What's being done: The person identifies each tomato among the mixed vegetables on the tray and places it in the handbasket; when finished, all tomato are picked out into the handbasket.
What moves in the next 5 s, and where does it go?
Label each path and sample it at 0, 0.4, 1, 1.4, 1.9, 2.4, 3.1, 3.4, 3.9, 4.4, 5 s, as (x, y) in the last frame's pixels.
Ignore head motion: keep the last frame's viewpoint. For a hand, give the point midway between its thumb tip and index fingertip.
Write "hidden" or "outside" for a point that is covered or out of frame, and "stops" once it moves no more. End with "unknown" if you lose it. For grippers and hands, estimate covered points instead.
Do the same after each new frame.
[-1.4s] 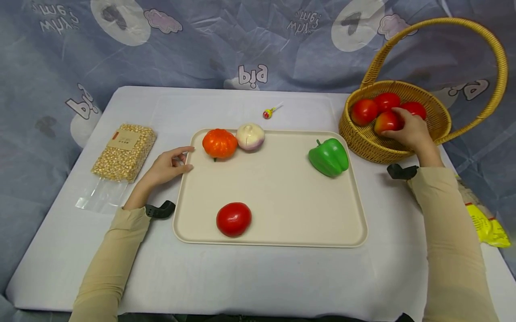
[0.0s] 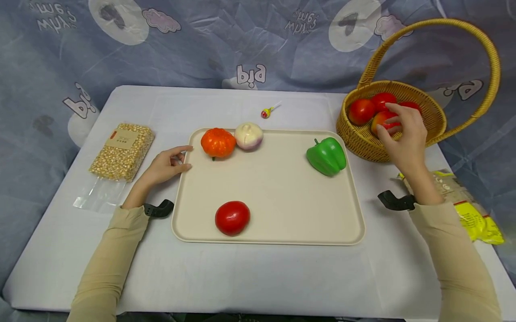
red tomato: (232, 218) (232, 218) (232, 218) (232, 218) (232, 218) (232, 218) (233, 218) (239, 215) (255, 199) (272, 183) (300, 162)
right hand: (389, 114) (369, 122) (327, 145) (298, 161) (266, 186) (245, 208) (238, 223) (243, 222) (261, 207) (277, 190) (308, 169)

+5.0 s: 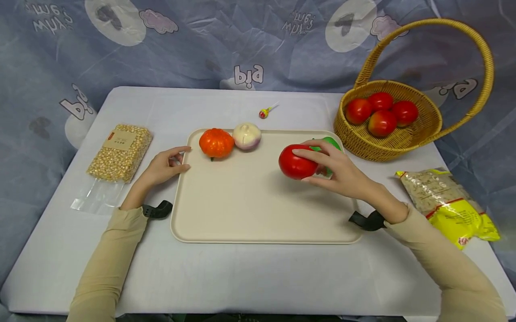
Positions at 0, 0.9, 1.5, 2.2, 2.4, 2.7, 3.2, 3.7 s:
red tomato: (298, 162) (344, 136) (365, 122) (372, 121) (369, 123) (369, 124) (368, 127) (367, 130)
right hand: (306, 168) (350, 140) (373, 123) (376, 119) (374, 120) (373, 119) (374, 123) (377, 126)

